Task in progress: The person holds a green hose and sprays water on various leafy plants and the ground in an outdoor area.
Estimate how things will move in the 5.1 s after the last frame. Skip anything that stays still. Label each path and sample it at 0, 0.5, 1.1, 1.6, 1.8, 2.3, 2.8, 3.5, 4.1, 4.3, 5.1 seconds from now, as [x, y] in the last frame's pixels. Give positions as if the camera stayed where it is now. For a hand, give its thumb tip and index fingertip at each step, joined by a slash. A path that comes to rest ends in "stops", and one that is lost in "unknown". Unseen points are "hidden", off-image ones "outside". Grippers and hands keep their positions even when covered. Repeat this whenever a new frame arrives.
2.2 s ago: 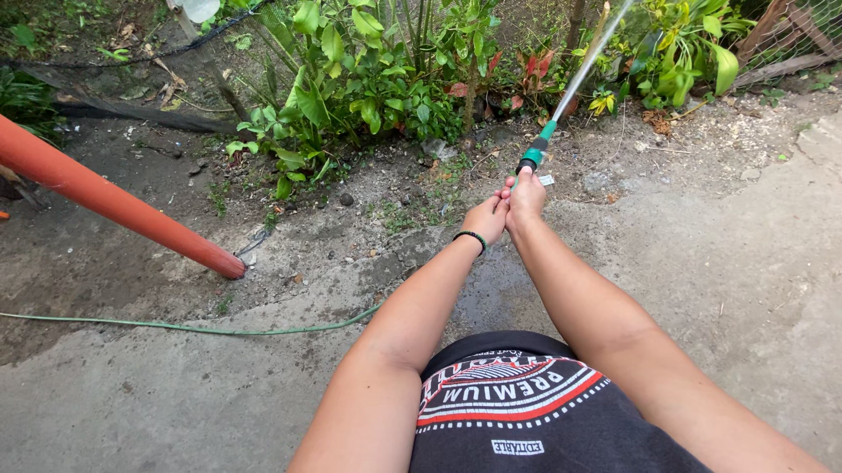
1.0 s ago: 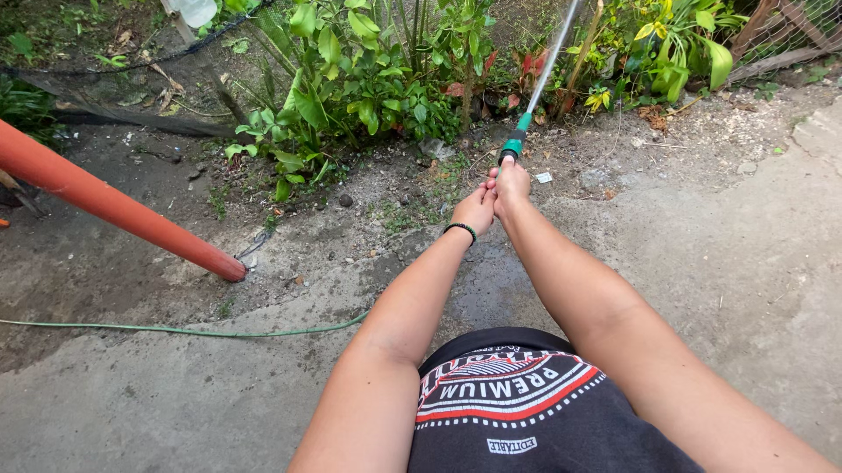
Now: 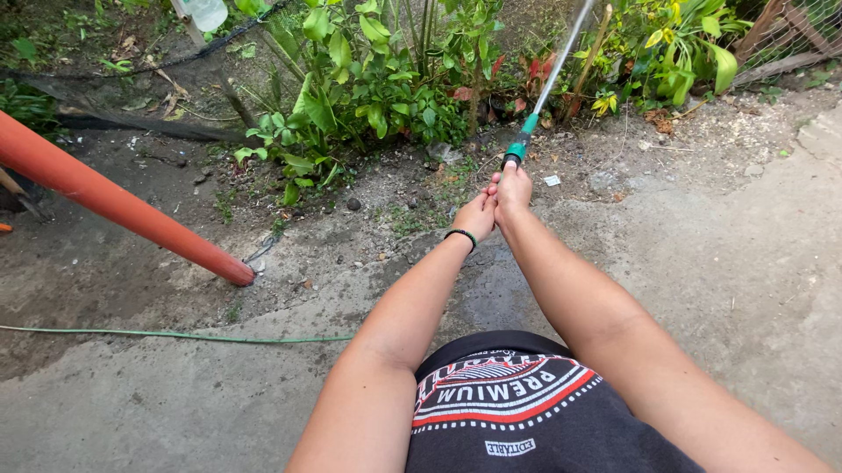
green garden hose with spray nozzle: [518, 146] [543, 142] [540, 112] [539, 114] [536, 113] [532, 111] [520, 114] [516, 115] [507, 126] [506, 133] [511, 128]
left hand: [493, 195]/[496, 204] [506, 186]/[506, 190] [504, 138]/[498, 141] [506, 137]/[500, 140] [503, 137]/[499, 140] [496, 138]/[493, 142] [488, 146]/[485, 153] [483, 145]/[480, 153] [487, 152]/[480, 163] [487, 153]/[480, 158] [487, 152]/[482, 155]
right hand: [512, 160]/[502, 168] [533, 155]/[522, 161] [531, 125]/[518, 132] [532, 124]/[521, 130] [529, 121]/[517, 128] [526, 121]/[516, 127] [513, 124]/[502, 131] [511, 125]/[499, 133] [506, 136]/[496, 143] stops

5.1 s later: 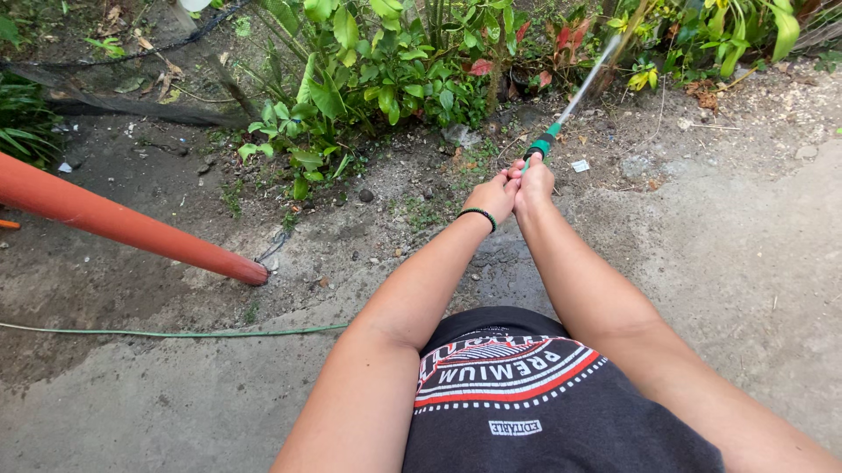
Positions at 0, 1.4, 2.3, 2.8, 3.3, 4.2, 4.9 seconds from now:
green garden hose with spray nozzle: [542, 145] [523, 157] [508, 159] [499, 178] [498, 157] [476, 183] [451, 171]
left hand: [516, 179]/[508, 177] [512, 191]/[503, 194] [505, 195]/[498, 202] [493, 208]/[487, 214] [493, 200]/[489, 203] [493, 209]/[492, 224] [471, 201]/[473, 223]
right hand: [539, 153]/[527, 161] [523, 165]/[516, 173] [513, 169]/[506, 177] [499, 184]/[493, 191] [501, 169]/[496, 178] [488, 188]/[483, 195] [462, 176]/[461, 185]

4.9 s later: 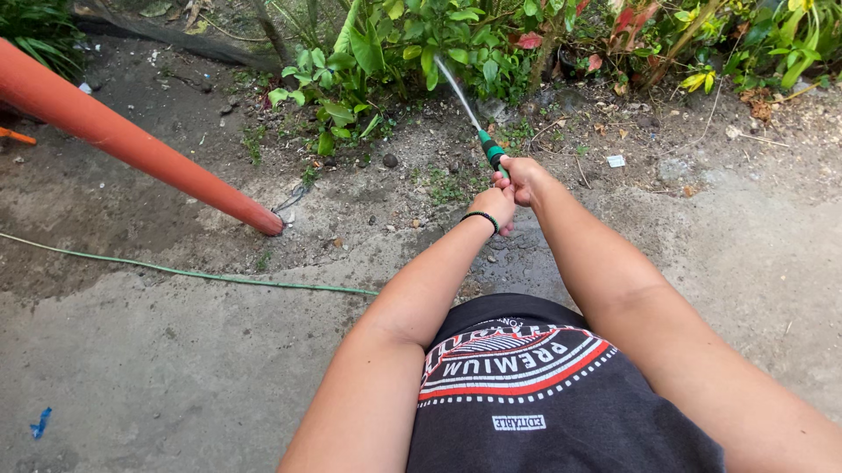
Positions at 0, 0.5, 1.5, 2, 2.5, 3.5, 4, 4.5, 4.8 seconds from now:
green garden hose with spray nozzle: [493, 151] [506, 139] [598, 128] [608, 127] [620, 121] [633, 122] [628, 113] stops
left hand: [512, 185]/[510, 208] [493, 176]/[485, 186] [575, 188]/[568, 209] [583, 187]/[574, 206] [583, 174]/[571, 185] [586, 170]/[576, 178] [588, 170]/[577, 178] [592, 170]/[581, 179] [596, 170]/[583, 179]
right hand: [502, 158]/[499, 167] [507, 148]/[499, 157] [591, 148]/[585, 147] [600, 146]/[593, 148] [612, 137]/[603, 139] [620, 134]/[612, 136] [615, 130]/[608, 133] [620, 130]/[613, 133] [624, 130]/[616, 132]

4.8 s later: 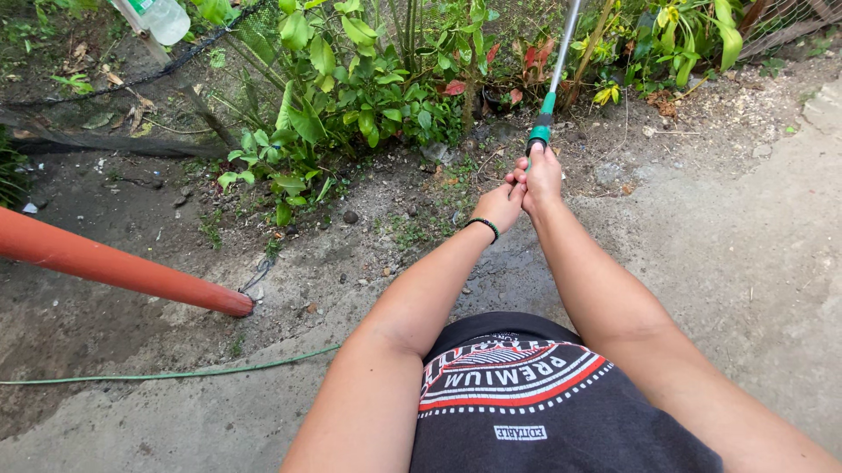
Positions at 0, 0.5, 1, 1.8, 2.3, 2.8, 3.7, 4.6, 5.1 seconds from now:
green garden hose with spray nozzle: [542, 129] [546, 129] [524, 129] [533, 104] [530, 97] [537, 97] [531, 93] [498, 130] [501, 132]
left hand: [523, 183]/[516, 194] [524, 185]/[517, 191] [513, 183]/[510, 194] [511, 176]/[515, 198] [511, 173]/[517, 192] [513, 174]/[522, 188] [503, 169]/[499, 176] [503, 93]/[501, 122] [498, 113]/[508, 126]
right hand: [538, 144]/[532, 148] [542, 145]/[535, 149] [522, 143]/[517, 149] [532, 120]/[526, 125] [529, 120]/[523, 125] [537, 119]/[530, 125] [523, 123]/[518, 125] [500, 164]/[486, 173] [501, 164]/[489, 173]

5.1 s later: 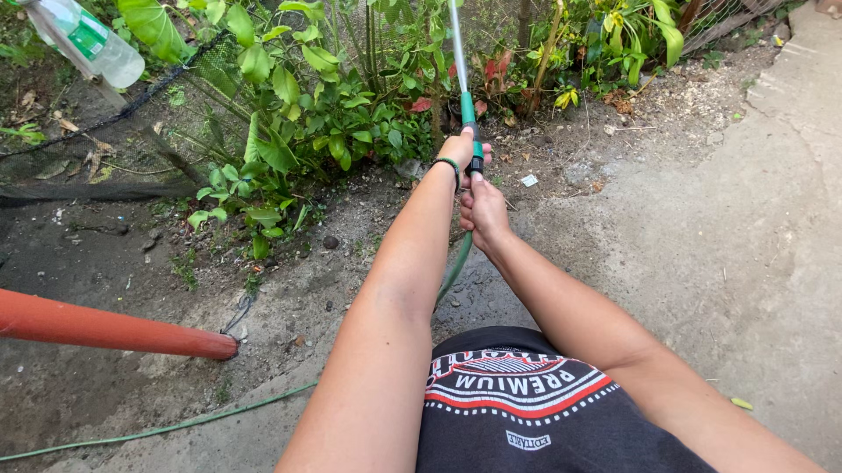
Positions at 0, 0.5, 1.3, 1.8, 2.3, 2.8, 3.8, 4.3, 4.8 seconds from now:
green garden hose with spray nozzle: [474, 145] [445, 159] [412, 177] [423, 174] [467, 154] [493, 147] [501, 132] [494, 131] [484, 154]
left hand: [470, 125]/[481, 137] [443, 119]/[434, 141] [399, 130]/[409, 154] [407, 135]/[427, 151] [466, 143]/[471, 152] [477, 146]/[459, 146] [461, 150]/[443, 146] [489, 161]/[459, 147] [492, 194]/[467, 175]
right hand: [477, 175]/[465, 185] [451, 188]/[439, 200] [423, 201]/[411, 214] [431, 201]/[419, 212] [467, 191]/[457, 202] [495, 175]/[483, 184] [503, 156]/[487, 166] [488, 158]/[478, 166] [484, 182]/[471, 190]

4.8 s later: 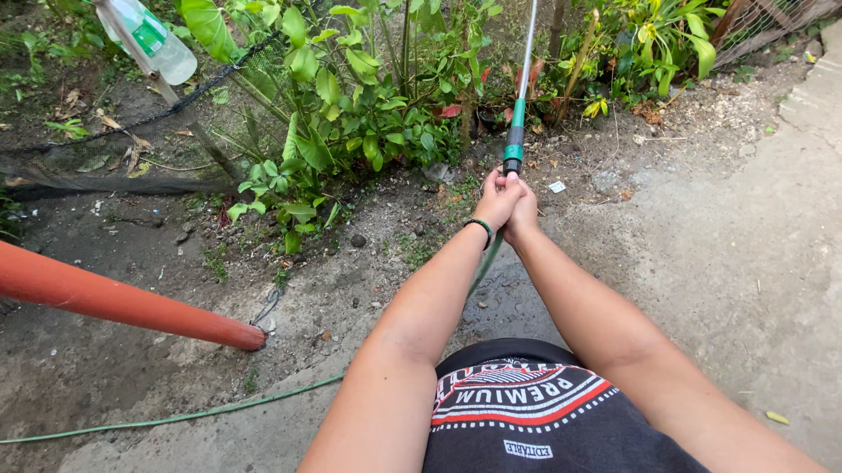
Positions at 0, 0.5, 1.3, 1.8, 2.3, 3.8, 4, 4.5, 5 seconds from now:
green garden hose with spray nozzle: [514, 147] [518, 167] [556, 211] [553, 216] [574, 215] [567, 198] [558, 195] stops
left hand: [521, 186]/[495, 169] [521, 200]/[505, 186] [563, 243]/[541, 225] [561, 250]/[533, 229] [574, 253]/[552, 227] [571, 233]/[545, 209] [564, 231]/[536, 208] stops
right hand: [513, 175]/[500, 182] [517, 196]/[504, 200] [556, 234]/[547, 242] [553, 243]/[544, 249] [566, 240]/[558, 248] [563, 226]/[554, 235] [554, 220]/[547, 231] stops

